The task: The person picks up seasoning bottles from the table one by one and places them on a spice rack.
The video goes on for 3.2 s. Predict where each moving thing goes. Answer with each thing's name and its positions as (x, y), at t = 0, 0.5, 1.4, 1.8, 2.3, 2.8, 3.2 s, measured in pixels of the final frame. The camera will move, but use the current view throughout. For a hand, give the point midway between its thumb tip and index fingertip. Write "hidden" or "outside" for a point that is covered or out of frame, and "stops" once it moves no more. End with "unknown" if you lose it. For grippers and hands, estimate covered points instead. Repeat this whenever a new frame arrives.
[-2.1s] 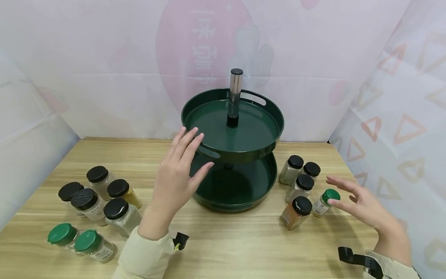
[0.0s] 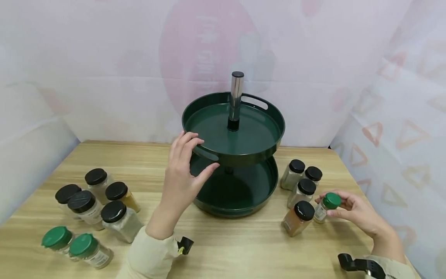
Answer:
small green-capped seasoning bottle: (326, 207) (328, 204) (333, 196) (334, 190) (329, 173) (324, 146) (320, 131)
right hand: (317, 204) (319, 200) (325, 192) (326, 186) (322, 171) (317, 143) (312, 129)

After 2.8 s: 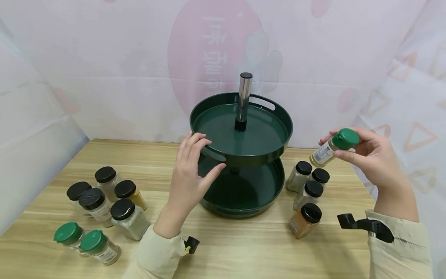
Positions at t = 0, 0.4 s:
small green-capped seasoning bottle: (333, 148) (329, 133)
right hand: (326, 145) (321, 131)

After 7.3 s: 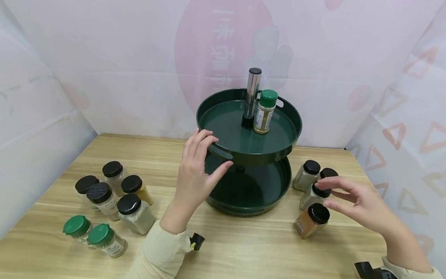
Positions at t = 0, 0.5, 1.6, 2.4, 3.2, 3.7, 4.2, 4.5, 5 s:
black-capped jar of red-brown spice: (311, 221) (311, 221) (311, 221) (311, 221) (309, 219) (311, 208) (314, 192) (317, 181) (320, 164)
right hand: (315, 194) (311, 204) (303, 217) (303, 220) (302, 216) (304, 206) (307, 189) (310, 179) (316, 163)

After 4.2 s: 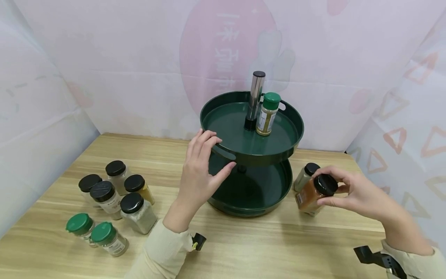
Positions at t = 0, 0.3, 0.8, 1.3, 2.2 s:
black-capped jar of red-brown spice: (315, 194) (318, 183) (321, 166) (328, 146) (330, 111)
right hand: (308, 190) (312, 181) (318, 165) (325, 144) (329, 108)

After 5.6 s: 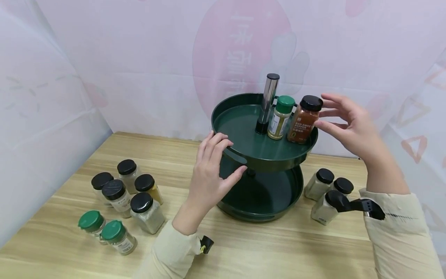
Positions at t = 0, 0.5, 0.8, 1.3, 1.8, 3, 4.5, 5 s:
black-capped jar of beige powder: (339, 188) (339, 188) (339, 188) (339, 188) (339, 188) (340, 188) (348, 189) (354, 187)
right hand: (311, 110) (327, 127) (327, 146) (341, 167) (342, 184) (331, 188) (341, 186) (348, 182)

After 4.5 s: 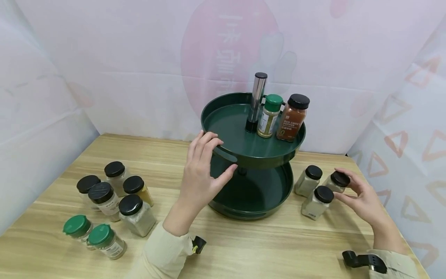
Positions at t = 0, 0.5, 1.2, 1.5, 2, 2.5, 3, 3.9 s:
black-capped jar of beige powder: (334, 184) (340, 183) (344, 178) (346, 175) (343, 173) (334, 170) (330, 161) (321, 130)
right hand: (328, 181) (335, 177) (342, 174) (345, 171) (344, 170) (335, 167) (332, 157) (324, 126)

